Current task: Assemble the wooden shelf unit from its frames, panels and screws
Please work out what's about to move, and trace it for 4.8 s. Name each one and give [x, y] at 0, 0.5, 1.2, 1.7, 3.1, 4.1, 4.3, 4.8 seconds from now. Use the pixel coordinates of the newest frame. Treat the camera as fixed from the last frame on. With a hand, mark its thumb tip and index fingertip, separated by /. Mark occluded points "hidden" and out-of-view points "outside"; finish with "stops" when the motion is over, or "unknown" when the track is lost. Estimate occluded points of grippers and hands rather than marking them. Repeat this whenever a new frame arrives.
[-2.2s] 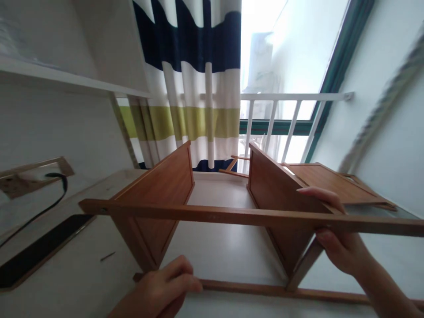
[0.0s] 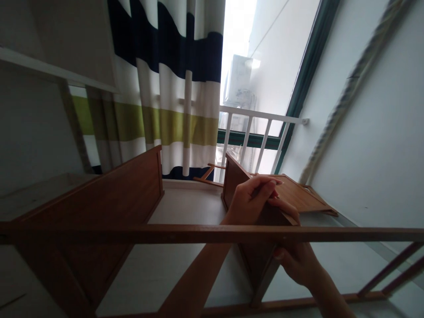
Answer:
left hand: [275, 185]/[282, 183] [276, 188]/[285, 187] [275, 189]/[282, 190] [273, 189]/[279, 191] [277, 198]/[286, 197] [282, 203]/[273, 200] [283, 203]/[273, 201] [283, 203]/[277, 204]
right hand: [274, 254]/[271, 203] [272, 247]/[275, 204] [272, 247]/[276, 202] [271, 249]/[276, 201] [278, 248]/[284, 206] [276, 239]/[282, 206] stops

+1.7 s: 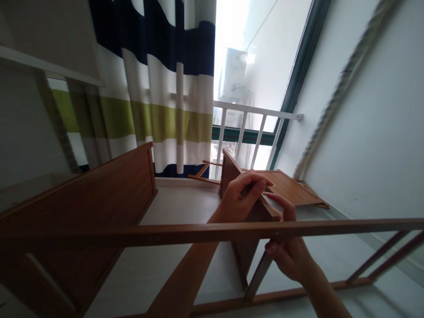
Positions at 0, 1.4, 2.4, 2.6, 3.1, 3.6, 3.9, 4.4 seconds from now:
left hand: [266, 184]/[272, 186] [270, 194]/[278, 192] [274, 199]/[266, 195] [275, 198]/[266, 197] [275, 198]/[269, 200] [273, 198]/[276, 198] [274, 199]/[266, 189] [276, 201]/[264, 192]
right hand: [263, 244]/[269, 196] [270, 243]/[277, 201] [268, 235]/[274, 201] [270, 236]/[275, 202] [269, 236]/[276, 201] [270, 238]/[277, 199] [268, 238]/[277, 197] [271, 237]/[274, 191]

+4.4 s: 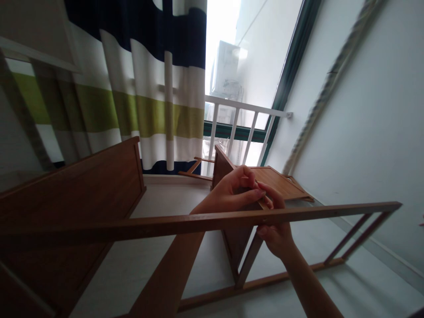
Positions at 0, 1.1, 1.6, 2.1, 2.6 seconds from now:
left hand: [266, 195]/[254, 187] [272, 191]/[259, 186] [271, 193]/[269, 187] [274, 193]/[275, 191] [278, 195]/[277, 197]
right hand: [260, 230]/[263, 186] [259, 231]/[267, 183] [258, 230]/[267, 183] [263, 237]/[277, 186] [261, 235]/[279, 192]

